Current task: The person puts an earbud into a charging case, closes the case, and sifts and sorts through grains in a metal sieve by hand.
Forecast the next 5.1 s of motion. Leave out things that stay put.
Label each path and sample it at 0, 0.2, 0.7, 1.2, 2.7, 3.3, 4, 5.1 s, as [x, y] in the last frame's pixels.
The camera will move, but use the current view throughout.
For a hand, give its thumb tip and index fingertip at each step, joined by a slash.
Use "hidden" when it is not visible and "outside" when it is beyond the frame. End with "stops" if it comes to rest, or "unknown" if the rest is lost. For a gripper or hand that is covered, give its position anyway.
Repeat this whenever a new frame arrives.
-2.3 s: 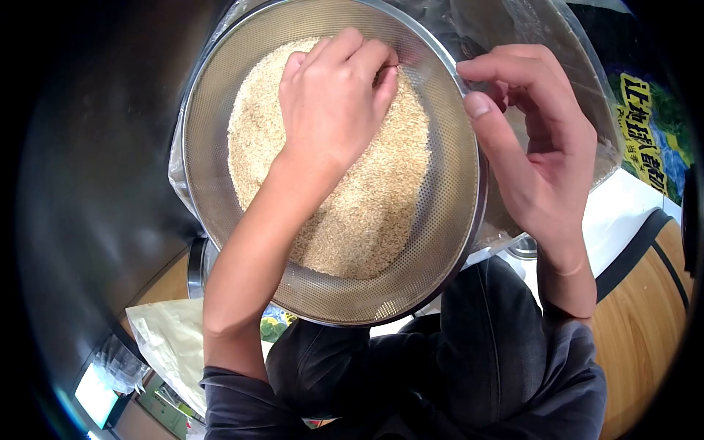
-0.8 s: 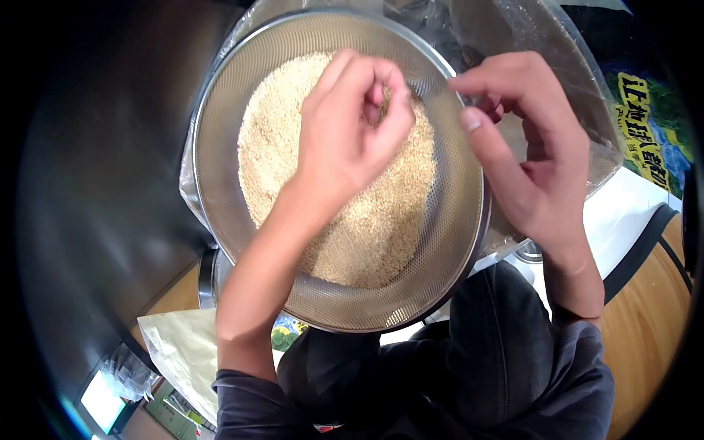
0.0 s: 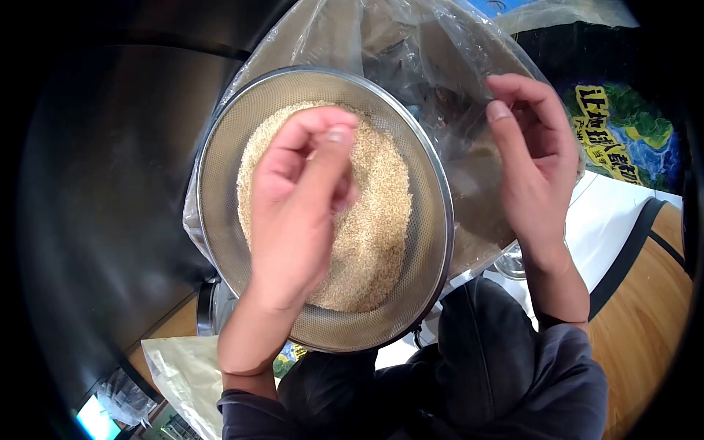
pile of pale grains: [347, 214] [347, 214] [277, 215] [301, 211] [331, 215] [302, 201] [314, 196] [322, 231]
left hand: [345, 137]/[358, 126] [287, 142]/[288, 121] [339, 240]/[354, 228] [355, 220]/[387, 214] [330, 209]/[332, 205] [377, 252]/[375, 236] [357, 225]/[363, 187] [302, 151]/[315, 128]
right hand: [494, 106]/[487, 81] [506, 104]/[497, 80] [504, 108]/[489, 86] [500, 115]/[485, 94] [416, 203]/[385, 200] [402, 237]/[383, 233] [454, 142]/[440, 127] [456, 143]/[438, 129]

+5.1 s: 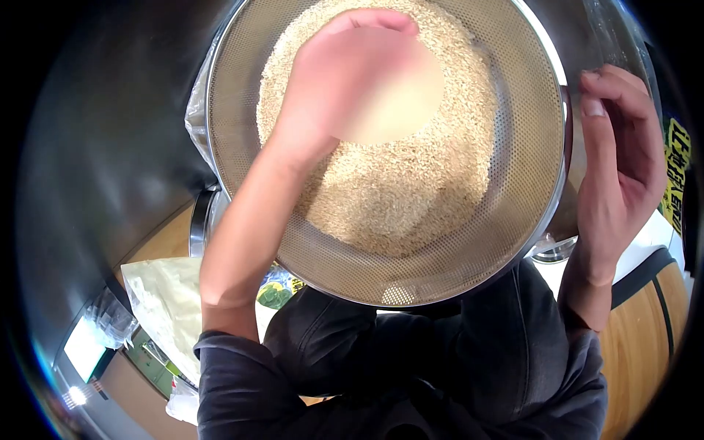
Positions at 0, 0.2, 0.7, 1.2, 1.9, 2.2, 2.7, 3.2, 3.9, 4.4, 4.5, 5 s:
pile of pale grains: [376, 148] [376, 148] [390, 106] [390, 107] [390, 108] [392, 108] [388, 146] [383, 128] [380, 133] [378, 135] [377, 144] [370, 141]
left hand: [377, 36]/[396, 17] [432, 160]/[443, 138] [426, 152]/[433, 142] [419, 149]/[424, 142] [419, 150]/[424, 144] [419, 149]/[426, 144] [409, 114]/[423, 100] [441, 200]/[448, 220] [410, 169]/[431, 178] [309, 30]/[339, 23] [346, 75]/[378, 84] [320, 121]/[346, 125]

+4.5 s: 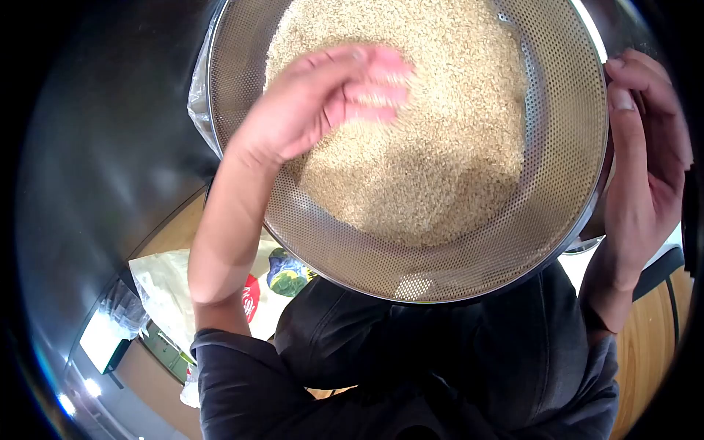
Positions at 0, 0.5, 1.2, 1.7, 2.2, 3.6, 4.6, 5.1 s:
pile of pale grains: [398, 126] [391, 124] [359, 150] [355, 138] [363, 128] [335, 136] [357, 138] [355, 137]
left hand: [360, 50]/[397, 60] [332, 101]/[363, 105] [300, 203]/[305, 174] [239, 188]/[246, 165] [251, 182]/[255, 166] [228, 229]/[232, 217] [231, 227]/[236, 215] [238, 225]/[237, 210]
right hand: [630, 104]/[612, 70] [630, 113]/[614, 76] [404, 97]/[380, 90] [382, 109]/[375, 104] [387, 109]/[386, 104] [415, 79]/[403, 66] [384, 81]/[376, 76] [381, 80]/[381, 75]

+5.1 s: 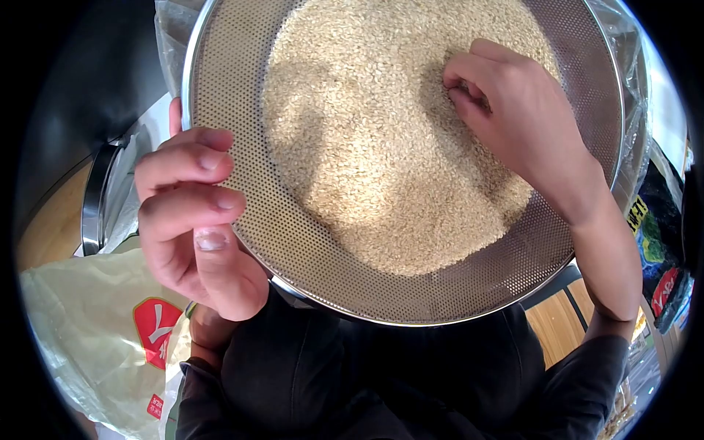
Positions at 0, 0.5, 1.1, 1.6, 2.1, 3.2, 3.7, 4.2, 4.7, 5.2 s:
pile of pale grains: [405, 130] [414, 118] [414, 118] [396, 109] [389, 61] [397, 80] [389, 109] [400, 112] [399, 94] [389, 111]
left hand: [208, 227]/[223, 194] [212, 224]/[227, 199] [216, 214]/[233, 202] [217, 211]/[236, 199] [217, 210]/[236, 201] [214, 212]/[232, 201] [225, 201]/[235, 192] [221, 198]/[239, 191] [213, 204]/[235, 196] [216, 205]/[238, 197]
right hand: [464, 87]/[464, 82] [532, 119]/[523, 113] [653, 153]/[654, 146] outside [373, 78]/[339, 87] [423, 77]/[387, 98] [432, 29]/[407, 49] outside [362, 134]/[336, 161] [417, 86]/[398, 73]

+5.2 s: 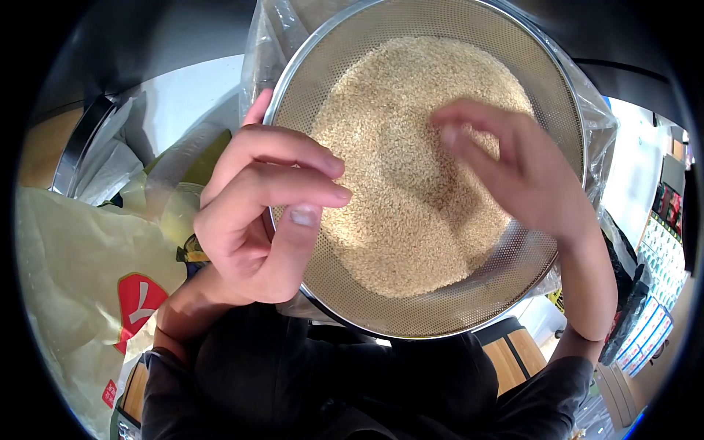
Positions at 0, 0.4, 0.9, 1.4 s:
pile of pale grains: [418, 165] [417, 164] [421, 159] [424, 136]
left hand: [310, 201]/[323, 201] [311, 200]/[323, 197] [307, 203]/[319, 201] [293, 195]/[309, 190]
right hand: [446, 154]/[430, 138] [437, 36]/[407, 29] [354, 214]/[330, 224] [432, 139]/[383, 161]

